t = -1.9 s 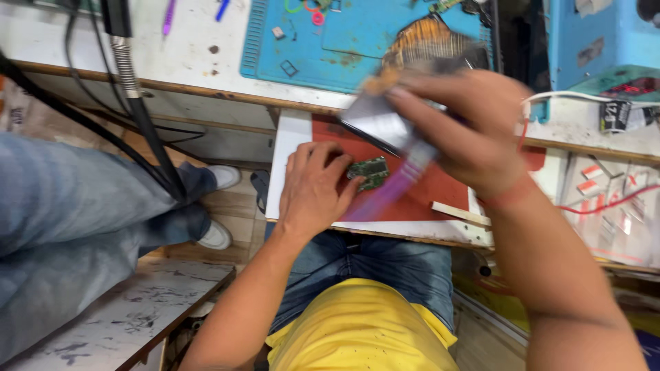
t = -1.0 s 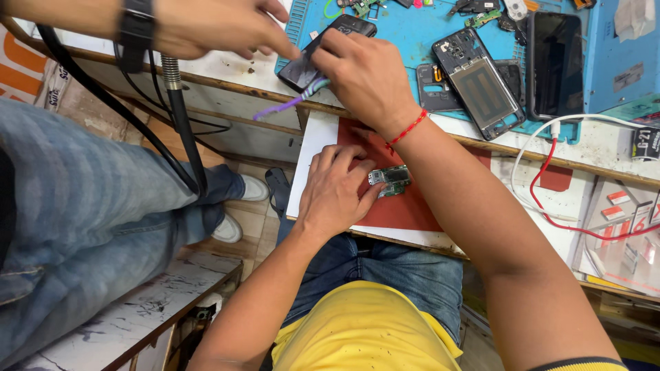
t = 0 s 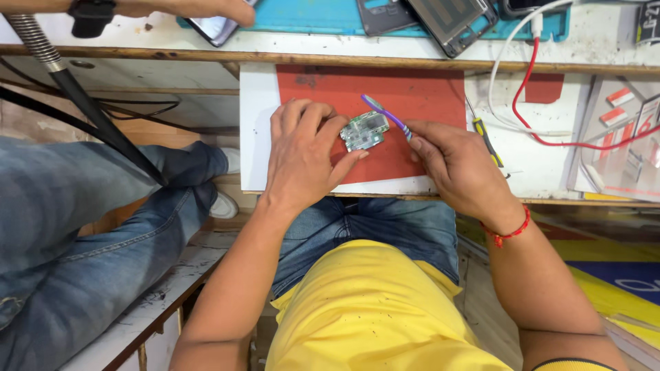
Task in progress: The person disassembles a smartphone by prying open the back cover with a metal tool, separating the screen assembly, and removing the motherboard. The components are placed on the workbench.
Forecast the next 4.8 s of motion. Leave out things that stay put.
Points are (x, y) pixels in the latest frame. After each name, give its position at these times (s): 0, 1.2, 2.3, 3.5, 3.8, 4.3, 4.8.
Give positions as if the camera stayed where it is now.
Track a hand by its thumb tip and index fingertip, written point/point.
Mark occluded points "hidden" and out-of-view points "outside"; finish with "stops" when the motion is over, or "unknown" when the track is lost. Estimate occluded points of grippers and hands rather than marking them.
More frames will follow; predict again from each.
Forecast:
purple toothbrush: (400, 125) (376, 160) (375, 163) (386, 144) (393, 125) (377, 154) (376, 154)
small green phone motherboard: (364, 131) (368, 135) (372, 142) (371, 128) (366, 130) (373, 135) (374, 136)
right hand: (417, 140)/(404, 121) (417, 184)/(388, 145) (409, 178)/(383, 142) (415, 177)/(390, 140) (408, 168)/(385, 135) (413, 179)/(388, 147) (411, 177)/(386, 147)

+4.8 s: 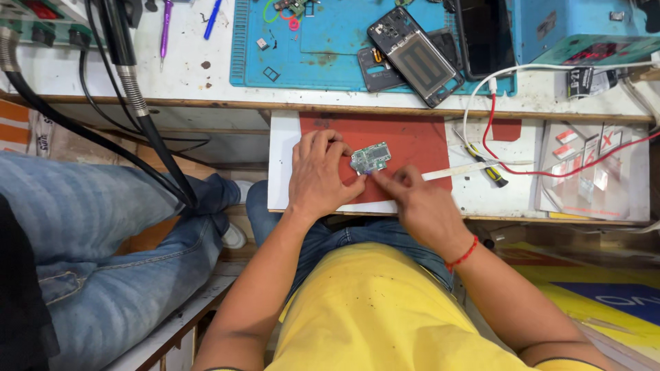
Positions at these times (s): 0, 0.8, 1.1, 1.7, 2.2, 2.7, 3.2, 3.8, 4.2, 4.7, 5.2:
purple toothbrush: (373, 173) (380, 168) (387, 160) (370, 176) (378, 174) (373, 174) (378, 164) (372, 172) (383, 169) (372, 173) (378, 159)
small green phone motherboard: (370, 158) (370, 157) (370, 154) (368, 159) (367, 157) (367, 158) (367, 154) (370, 158) (367, 160) (367, 159) (362, 145)
left hand: (360, 180)/(347, 156) (360, 178)/(346, 155) (359, 178)/(346, 155) (358, 177)/(344, 151) (357, 177)/(343, 151) (357, 175)/(343, 145) (357, 174)/(344, 151) (358, 180)/(345, 158) (359, 181)/(348, 155) (358, 179)/(346, 156) (355, 167)/(342, 143)
right hand: (405, 192)/(382, 167) (407, 198)/(381, 167) (409, 191)/(385, 163) (404, 189)/(378, 163) (402, 196)/(376, 164) (399, 192)/(370, 163) (409, 195)/(384, 162) (405, 195)/(380, 167) (407, 192)/(383, 165) (410, 190)/(382, 167) (409, 183)/(383, 153)

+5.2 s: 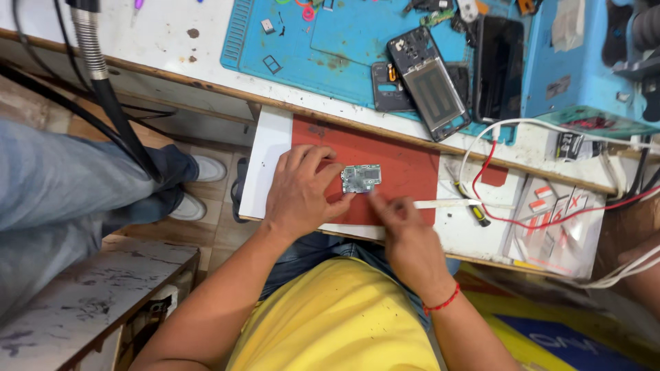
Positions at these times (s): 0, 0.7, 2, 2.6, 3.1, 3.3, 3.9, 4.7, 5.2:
purple toothbrush: (371, 193) (371, 191) (404, 202) (453, 212) (365, 185) (367, 178) (358, 189) (371, 177) (351, 192)
right hand: (397, 224)/(378, 189) (388, 227)/(371, 190) (404, 214)/(408, 199) (463, 230)/(459, 216) (383, 212)/(370, 181) (387, 220)/(368, 181) (386, 216)/(363, 184) (392, 212)/(372, 177) (387, 215)/(362, 183)

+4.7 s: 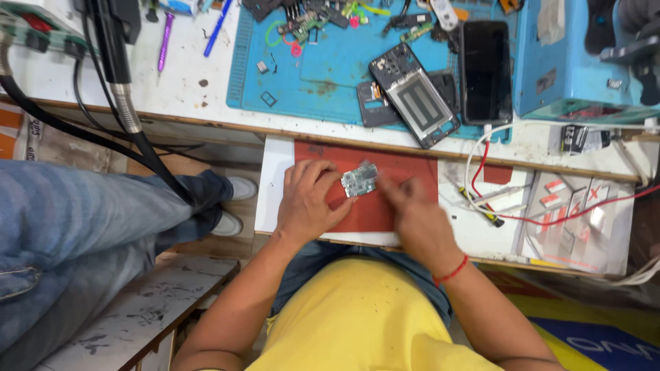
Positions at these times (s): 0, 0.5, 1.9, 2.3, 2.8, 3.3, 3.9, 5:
purple toothbrush: (378, 177) (361, 193) (363, 193) (380, 171) (374, 175) (373, 188) (383, 178) (365, 193)
right hand: (403, 208)/(379, 177) (398, 212)/(370, 184) (403, 216)/(375, 187) (407, 215)/(384, 179) (404, 218)/(380, 181) (407, 225)/(384, 186) (401, 222)/(379, 180) (402, 211)/(375, 179)

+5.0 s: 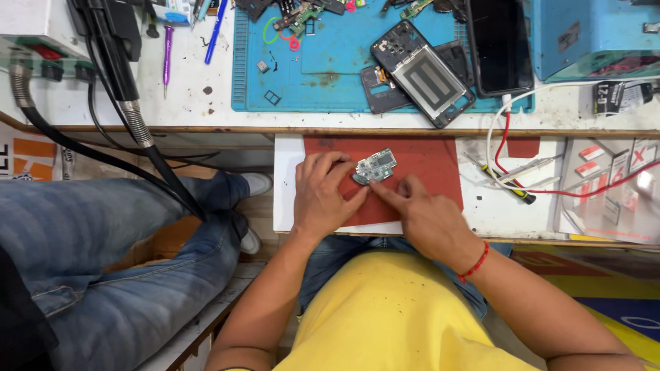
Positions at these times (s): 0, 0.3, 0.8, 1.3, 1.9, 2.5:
purple toothbrush: (371, 184) (382, 158) (376, 157) (391, 152) (370, 182) (424, 170)
small green phone motherboard: (374, 167) (370, 167) (366, 166) (364, 165) (368, 170) (355, 166)
left hand: (364, 190)/(352, 165) (363, 189)/(350, 165) (362, 189)/(348, 165) (361, 189)/(347, 166) (360, 191)/(347, 165) (338, 181)/(318, 155)
right hand: (412, 198)/(380, 169) (409, 190)/(381, 162) (405, 191)/(377, 163) (413, 193)/(385, 167) (405, 193)/(375, 169) (431, 186)/(432, 165)

